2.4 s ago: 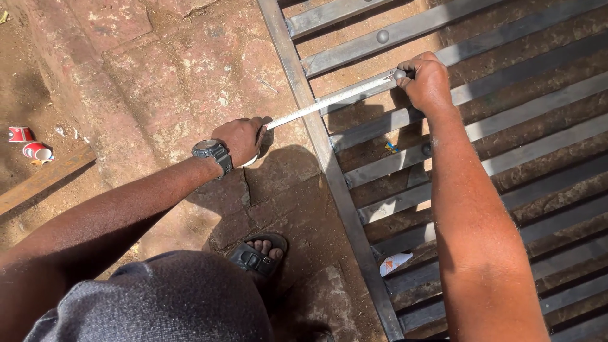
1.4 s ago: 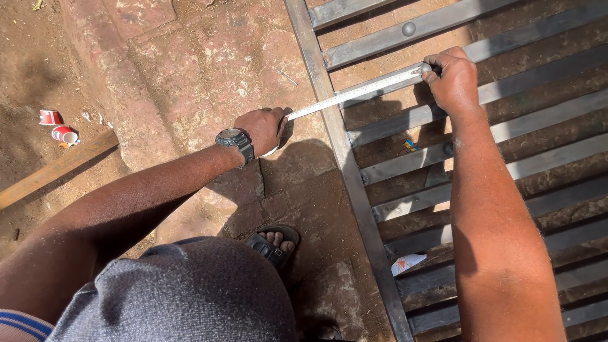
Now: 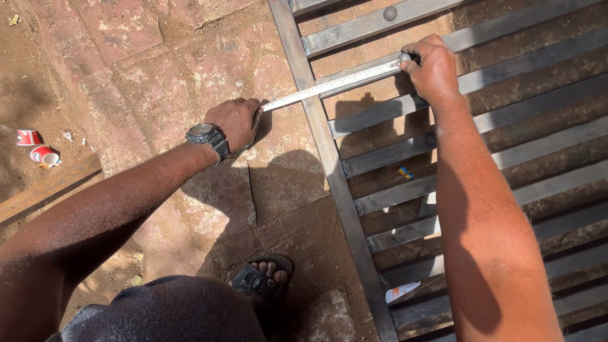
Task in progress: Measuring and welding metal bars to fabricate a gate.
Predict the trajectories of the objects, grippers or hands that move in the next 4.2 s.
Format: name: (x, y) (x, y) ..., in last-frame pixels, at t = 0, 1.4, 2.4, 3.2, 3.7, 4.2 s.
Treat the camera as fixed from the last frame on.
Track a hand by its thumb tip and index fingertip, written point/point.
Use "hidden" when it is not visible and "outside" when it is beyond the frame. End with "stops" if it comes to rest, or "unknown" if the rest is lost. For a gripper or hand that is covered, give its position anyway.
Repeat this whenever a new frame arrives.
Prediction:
green and white tape measure: (255, 122) (261, 117) (250, 121) (291, 113) outside outside
left hand: (260, 111)/(253, 111) (263, 110)/(255, 110) (254, 108)/(249, 108) (301, 78)/(310, 95) outside outside
right hand: (400, 64)/(403, 49) (406, 62)/(406, 49) (410, 64)/(409, 47) (567, 207)/outside unknown

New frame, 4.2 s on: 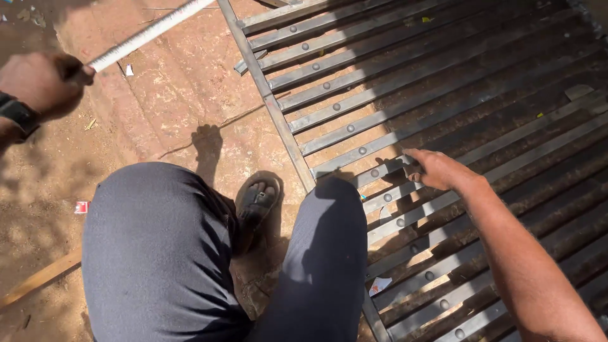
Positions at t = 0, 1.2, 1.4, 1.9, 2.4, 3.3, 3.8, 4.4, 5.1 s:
green and white tape measure: (76, 70) (253, 128) (253, 131) (256, 132) (256, 133) (240, 113) (244, 110) stops
left hand: (91, 71)/(91, 79) (259, 125)/(259, 124) (256, 129)/(255, 129) (258, 130)/(258, 128) (259, 133)/(259, 129) (241, 111)/(243, 110) (245, 109)/(246, 107) (249, 112)/(242, 113) (250, 111)/(245, 111)
right hand: (409, 176)/(405, 145) (334, 107)/(334, 97) (334, 106)/(335, 98) (335, 106)/(335, 97) (334, 106)/(334, 97) (333, 87)/(333, 75) (323, 85)/(324, 76) stops

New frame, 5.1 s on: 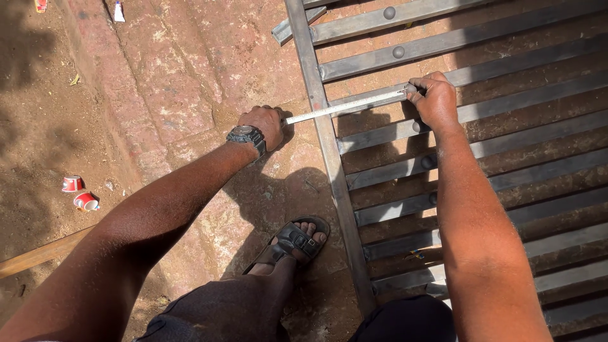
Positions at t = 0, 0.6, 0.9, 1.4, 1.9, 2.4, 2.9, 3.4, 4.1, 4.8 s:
green and white tape measure: (283, 123) (283, 121) (267, 113) (265, 89) (268, 85) (271, 84) (271, 84) (250, 84) (67, 146) outside
left hand: (288, 127)/(280, 119) (286, 125)/(284, 117) (271, 112)/(268, 108) (268, 92)/(264, 85) (271, 91)/(265, 82) (274, 93)/(266, 83) (265, 89)/(267, 85) (252, 87)/(251, 86) (73, 143)/(70, 143) outside
right hand: (407, 96)/(411, 81) (406, 95)/(410, 82) (409, 92)/(417, 70) (396, 57)/(400, 42) (397, 55)/(399, 43) (399, 54)/(402, 43) (400, 54)/(402, 43) (417, 66)/(428, 36) (413, 168)/(423, 138) (599, 243)/outside

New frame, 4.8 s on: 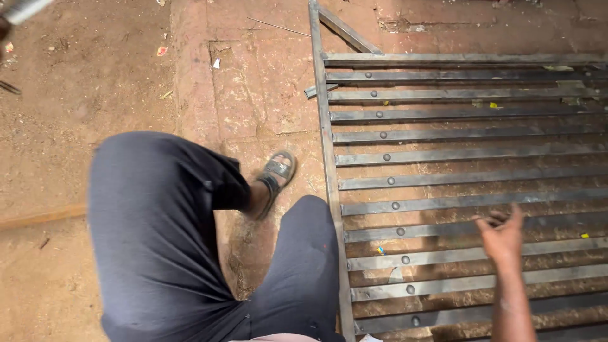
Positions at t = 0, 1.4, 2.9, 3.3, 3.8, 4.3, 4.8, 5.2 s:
green and white tape measure: (6, 23) (289, 95) (294, 97) (294, 95) (289, 85) (290, 81) stops
left hand: (35, 58)/(33, 61) (290, 93)/(287, 96) (293, 96)/(290, 98) (296, 93)/(291, 97) (291, 83)/(287, 86) (292, 79)/(287, 82) stops
right hand: (476, 220)/(515, 204) (368, 96)/(368, 89) (370, 98)/(371, 91) (370, 99)/(372, 91) (372, 82)/(377, 72) (364, 82)/(366, 74) stops

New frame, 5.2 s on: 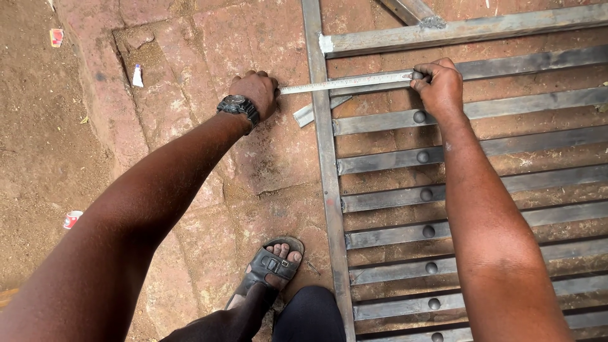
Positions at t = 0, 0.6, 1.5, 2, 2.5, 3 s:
green and white tape measure: (275, 92) (263, 97) (244, 190) (261, 215) (253, 237) (253, 237)
left hand: (277, 95)/(270, 93) (285, 97)/(271, 70) (264, 196)/(256, 166) (271, 229)/(269, 208) (239, 252)/(229, 219) (263, 251)/(269, 237)
right hand: (411, 84)/(416, 69) (412, 83)/(417, 68) (415, 85)/(419, 70) (417, 122)/(451, 85) outside outside

